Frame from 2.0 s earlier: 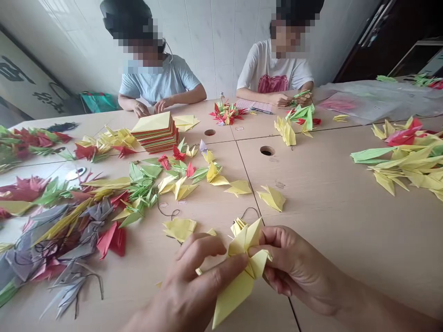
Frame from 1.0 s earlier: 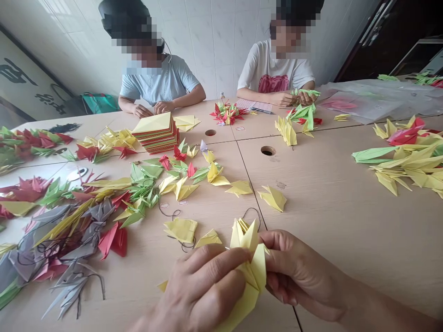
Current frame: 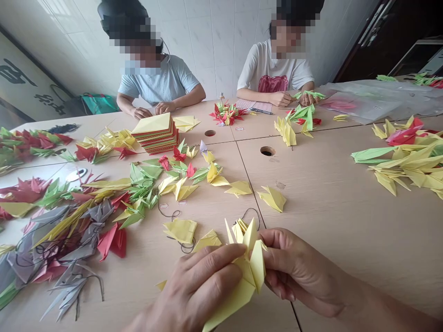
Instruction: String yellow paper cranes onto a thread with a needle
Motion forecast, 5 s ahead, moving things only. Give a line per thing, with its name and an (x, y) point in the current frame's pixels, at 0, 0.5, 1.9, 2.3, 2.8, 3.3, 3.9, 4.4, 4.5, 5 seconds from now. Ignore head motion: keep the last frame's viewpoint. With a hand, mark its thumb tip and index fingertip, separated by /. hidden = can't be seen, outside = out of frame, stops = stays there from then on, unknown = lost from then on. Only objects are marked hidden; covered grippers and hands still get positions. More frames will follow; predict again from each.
needle with dark thread: (251, 211) (251, 215) (235, 258) (238, 255) (239, 257) (238, 254) (244, 267) hidden hidden hidden
yellow paper crane: (248, 263) (227, 248) (209, 234) (209, 232) (210, 233) (211, 233) (225, 253) (227, 256) (227, 257) (227, 248)
yellow paper crane: (239, 230) (245, 234) (241, 255) (241, 255) (241, 255) (241, 255) hidden hidden hidden hidden
left hand: (233, 289)/(240, 282) (232, 264)/(230, 239) (224, 243)/(219, 230) (223, 245)/(221, 234) (224, 245)/(224, 236) (225, 243)/(225, 236) (214, 267)/(219, 260) (218, 275)/(228, 262) (217, 281)/(229, 265) (220, 261)/(231, 251)
right hand: (245, 253)/(256, 264) (251, 238)/(253, 251) (241, 271)/(250, 286) (244, 262)/(251, 278) (244, 268)/(253, 283) (244, 262)/(252, 277) (239, 264)/(244, 284) (239, 264)/(245, 283) (240, 266)/(246, 285) (241, 276)/(235, 278)

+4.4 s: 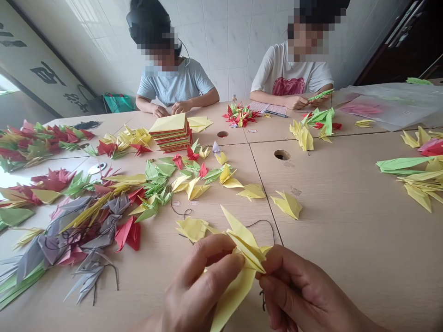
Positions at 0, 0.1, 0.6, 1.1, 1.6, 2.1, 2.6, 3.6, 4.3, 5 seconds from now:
needle with dark thread: hidden hidden hidden (260, 270) (252, 252) (246, 245) (244, 241) (287, 248) (314, 193) (332, 187)
yellow paper crane: (244, 258) (245, 260) (244, 250) (247, 250) (254, 255) (252, 253) (253, 252) (284, 315) (253, 277) (247, 272)
yellow paper crane: hidden hidden hidden hidden hidden hidden hidden hidden (247, 331) (234, 320)
left hand: (234, 277)/(248, 265) (234, 283)/(249, 268) (236, 263)/(249, 254) (248, 263)/(251, 255) (248, 265)/(255, 257) (249, 265)/(254, 259) (249, 265)/(256, 260) outside/(301, 327) (252, 287)/(247, 268) (247, 287)/(242, 276)
right hand: (257, 268)/(260, 289) (259, 270)/(262, 291) (259, 281)/(250, 282) (253, 280)/(267, 283) (257, 273)/(274, 290) (267, 271)/(269, 281) (272, 268)/(268, 278) (283, 266)/(291, 271) (312, 194)/(313, 197) (327, 189)/(329, 195)

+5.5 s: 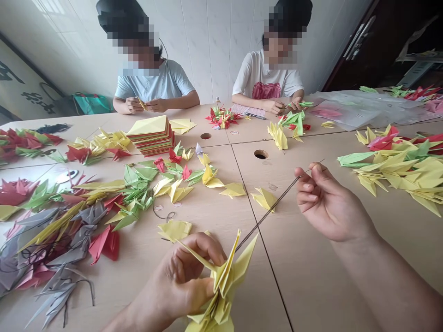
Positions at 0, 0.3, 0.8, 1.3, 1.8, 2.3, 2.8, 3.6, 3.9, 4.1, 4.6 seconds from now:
needle with dark thread: (312, 167) (325, 162) (298, 165) (303, 168) (295, 168) (252, 219) (260, 212) (261, 215) (257, 217) (255, 217) (258, 209)
yellow paper crane: (227, 270) (228, 270) (251, 282) (261, 264) stops
yellow paper crane: (213, 316) (216, 320) (263, 313) (256, 301) stops
yellow paper crane: (264, 198) (264, 198) (264, 198) (264, 198) (251, 181) (239, 241) (243, 240) (243, 243) (241, 244) (239, 243) (243, 231)
left hand: (222, 281)/(218, 270) (221, 284)/(217, 271) (226, 302)/(260, 309) (264, 203)/(253, 199) (253, 175)/(247, 183) (229, 233)/(222, 235) (213, 244)/(224, 247) (213, 258)/(250, 243) (222, 267)/(254, 261) (219, 273)/(255, 252) (214, 264)/(247, 234)
right hand: (309, 167)/(316, 169) (322, 162)/(327, 162) (297, 174)/(296, 169) (307, 175)/(308, 177) (297, 178)/(288, 179) (257, 244)/(252, 237) (259, 226)/(259, 236) (260, 230)/(259, 241) (262, 233)/(256, 243) (261, 233)/(254, 243) (263, 232)/(251, 229)

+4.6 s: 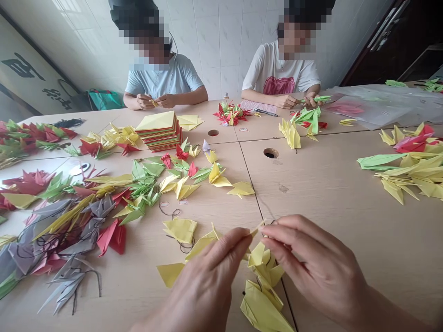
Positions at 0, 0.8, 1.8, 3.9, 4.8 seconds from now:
needle with dark thread: (269, 213) (243, 261) (234, 245) hidden hidden
yellow paper crane: (251, 234) (235, 226) (254, 257) (280, 307) (259, 272)
left hand: (219, 267)/(255, 238) (213, 254)/(235, 219) (253, 308)/(265, 260) unknown
right hand: (273, 239)/(260, 234) (248, 278)/(248, 296) (269, 324)/(253, 322) (263, 280)/(260, 281) (268, 282)/(261, 280)

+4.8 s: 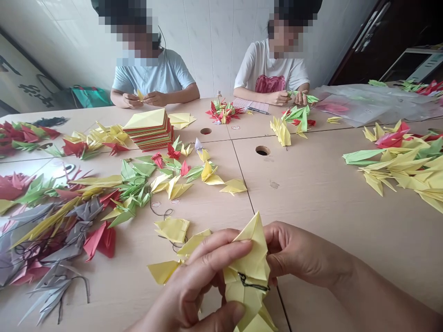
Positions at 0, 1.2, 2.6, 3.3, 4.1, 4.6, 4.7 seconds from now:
needle with dark thread: hidden (286, 197) (311, 158) (306, 169) (300, 171) (300, 165) (300, 166)
yellow paper crane: (249, 267) (238, 249) (274, 297) (260, 269) stops
yellow paper crane: (195, 243) (195, 243) (195, 243) (195, 243) (195, 243) (203, 243) (204, 238)
yellow paper crane: (166, 272) (166, 272) (166, 272) (177, 289) (149, 273) (119, 257) (119, 257)
left hand: (245, 305)/(246, 245) (230, 274)/(239, 229) (240, 319)/(289, 293) (174, 260)/(175, 246) (131, 247)/(136, 243) (198, 253)/(205, 235) (198, 247)/(207, 234)
right hand: (257, 276)/(251, 274) (289, 182)/(298, 190) (307, 174)/(302, 166) (300, 174)/(303, 172) (294, 177)/(296, 173) (294, 170)/(295, 172) (295, 170)/(296, 172)

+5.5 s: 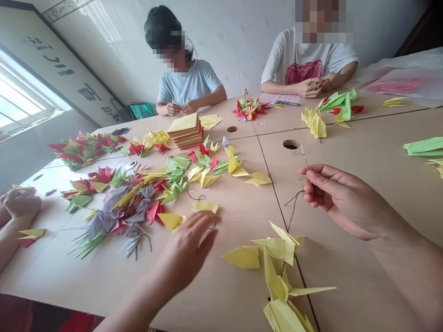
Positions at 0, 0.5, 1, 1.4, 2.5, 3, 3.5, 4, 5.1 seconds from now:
needle with dark thread: (306, 164) (298, 169) (300, 166) (297, 167) (266, 191) (296, 173) (280, 180) (278, 182) (260, 219)
yellow paper crane: (206, 207) (215, 205) (242, 215) (242, 215) (242, 215) (242, 215) (239, 223) (226, 185) (223, 174)
yellow paper crane: (259, 179) (259, 179) (259, 179) (261, 187) hidden (281, 182) (270, 190) (268, 190) (239, 199)
left hand: (215, 231)/(222, 222) (206, 206)/(211, 205) (248, 186)/(250, 175) (255, 195)/(266, 191) (250, 208)/(267, 202) (225, 161)/(231, 157) (242, 233)/(246, 209) (225, 195)/(222, 176) (234, 193)/(240, 197)
right hand: (305, 172)/(302, 176) (299, 174)/(295, 180) (299, 171)/(295, 178) (298, 172)/(292, 179) (276, 196)/(268, 192) (289, 186)/(284, 194) (279, 190)/(277, 199) (278, 189)/(276, 199) (269, 226)/(268, 240)

